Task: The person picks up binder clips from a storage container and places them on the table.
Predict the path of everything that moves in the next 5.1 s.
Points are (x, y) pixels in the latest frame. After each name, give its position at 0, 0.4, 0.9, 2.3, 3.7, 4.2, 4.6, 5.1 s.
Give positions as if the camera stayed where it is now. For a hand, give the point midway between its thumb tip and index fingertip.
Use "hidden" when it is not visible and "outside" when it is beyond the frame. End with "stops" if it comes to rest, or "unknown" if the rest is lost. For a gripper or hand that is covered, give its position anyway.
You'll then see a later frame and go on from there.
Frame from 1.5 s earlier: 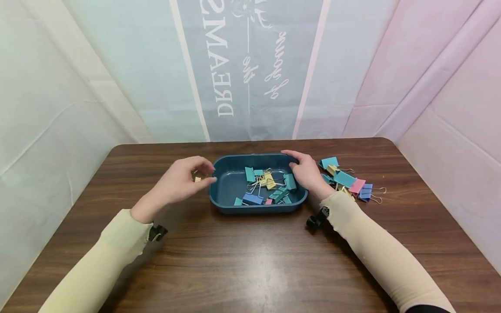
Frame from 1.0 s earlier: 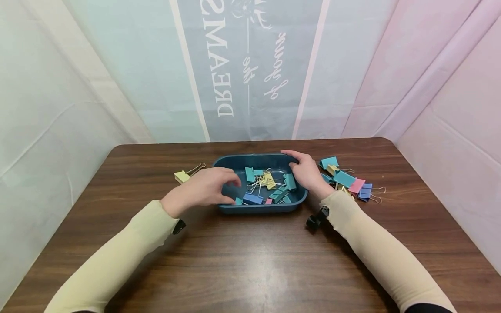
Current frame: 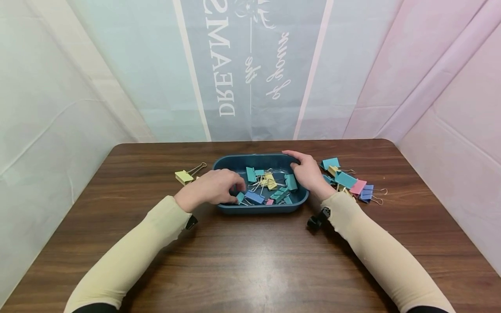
small teal binder clip: (240, 198) (239, 199) (232, 188) (181, 188) hidden (182, 192) stops
left hand: (244, 199) (242, 201) (235, 192) (183, 190) (245, 191) (255, 199) (255, 198) (251, 193)

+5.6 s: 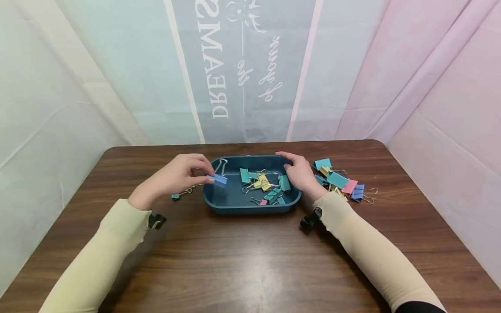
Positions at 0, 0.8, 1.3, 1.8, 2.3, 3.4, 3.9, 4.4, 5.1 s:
large blue binder clip: (219, 180) (189, 184) (192, 188) stops
large teal binder clip: (245, 176) (245, 176) (245, 176) (245, 176) (245, 176) (245, 179) (244, 175) (226, 164) (184, 175)
left hand: (215, 182) (185, 183) (189, 188) (192, 184) (218, 177) (247, 184) (246, 181) (226, 171) (183, 179)

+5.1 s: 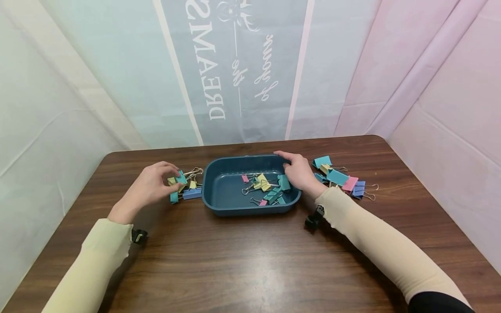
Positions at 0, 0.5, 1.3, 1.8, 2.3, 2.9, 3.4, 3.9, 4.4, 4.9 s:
small pink binder clip: (245, 178) (245, 178) (245, 178) (245, 178) (245, 178) (246, 178) (245, 180) (232, 179) (197, 176) (170, 188)
left hand: (182, 182) (184, 187) (189, 183) (214, 178) (238, 172) (249, 182) (250, 183) (235, 181) (200, 181) (172, 191)

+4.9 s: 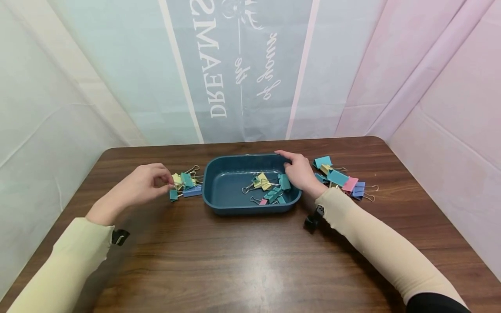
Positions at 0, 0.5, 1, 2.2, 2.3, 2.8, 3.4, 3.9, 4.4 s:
small teal binder clip: (254, 179) (254, 179) (254, 179) hidden hidden (251, 179) (247, 184) (245, 187) (241, 184)
left hand: (173, 188) (171, 192) (176, 186) (258, 202) (261, 202) (261, 185) (256, 189) (252, 195) (249, 189)

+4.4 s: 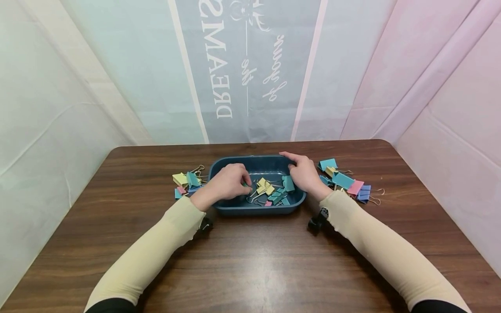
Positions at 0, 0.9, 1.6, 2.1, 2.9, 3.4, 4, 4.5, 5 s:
small teal binder clip: (246, 184) (185, 166) (184, 173) stops
small yellow binder clip: (261, 190) (261, 190) (261, 190) (261, 190) (261, 190) (261, 190) (260, 185) (261, 180) (217, 159)
left hand: (253, 190) (195, 170) (187, 173) (218, 172) (267, 191) (267, 192) (268, 190) (266, 183) (220, 161)

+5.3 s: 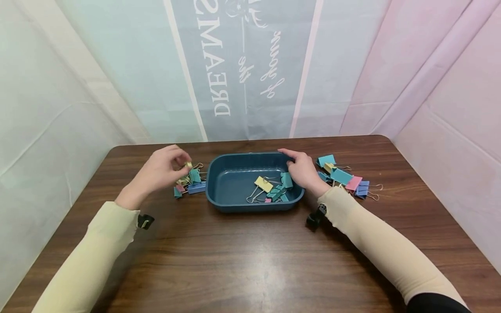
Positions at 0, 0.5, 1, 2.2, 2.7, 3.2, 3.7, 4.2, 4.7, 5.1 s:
small yellow binder clip: (189, 165) (188, 179) stops
large yellow binder clip: (264, 184) (264, 184) (264, 184) (264, 184) (259, 185) (255, 185) (248, 182) (228, 162) (197, 159) (179, 168)
left hand: (192, 167) (190, 183) (196, 174) (273, 192) (269, 187) (264, 189) (255, 183) (236, 163) (204, 160) (185, 168)

